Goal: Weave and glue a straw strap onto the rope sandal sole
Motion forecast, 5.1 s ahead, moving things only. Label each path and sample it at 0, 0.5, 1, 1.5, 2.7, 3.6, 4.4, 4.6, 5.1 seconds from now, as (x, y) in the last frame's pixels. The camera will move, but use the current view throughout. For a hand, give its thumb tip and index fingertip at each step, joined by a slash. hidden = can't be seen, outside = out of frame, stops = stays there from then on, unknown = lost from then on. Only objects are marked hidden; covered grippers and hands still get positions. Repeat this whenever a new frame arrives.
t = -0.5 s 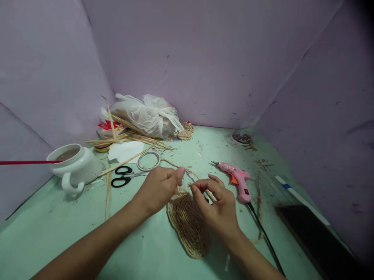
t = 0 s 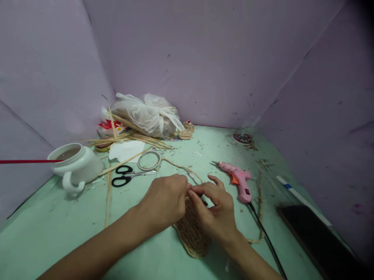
twisted straw rope: (192, 176) (193, 176) (185, 174) (183, 170) (185, 194) (190, 190) (191, 188) (190, 190) (190, 192)
thin white tape roll: (149, 160) (149, 160) (148, 160) (153, 151) (179, 168) (180, 168) (184, 177) (185, 176) (186, 175)
left hand: (185, 186)/(181, 197) (187, 189)/(188, 195) (148, 163)/(155, 166) (149, 160)/(152, 163) (181, 181)/(187, 175) (181, 181)/(188, 176) (180, 182)/(190, 174) (179, 183)/(189, 167) (181, 182)/(182, 154)
right hand: (191, 191)/(188, 195) (191, 191)/(191, 195) (194, 185)/(196, 193) (193, 186)/(193, 192) (191, 196)/(185, 199) (193, 191)/(190, 195) (194, 187)/(193, 194) (193, 190)/(192, 199) (191, 192)/(190, 200)

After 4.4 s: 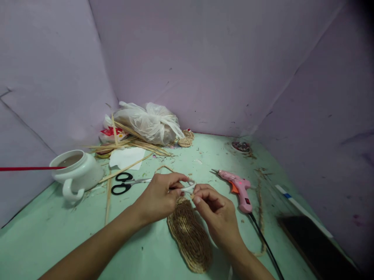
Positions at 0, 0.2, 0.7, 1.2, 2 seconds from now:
twisted straw rope: (192, 197) (191, 199) (191, 201) (187, 179) (191, 193)
thin white tape roll: (185, 186) (186, 184) (187, 183) (150, 153) (186, 173)
left hand: (181, 191)/(191, 182) (180, 191)/(190, 176) (182, 190)/(182, 162) (155, 164)/(159, 154) (178, 187)/(181, 192)

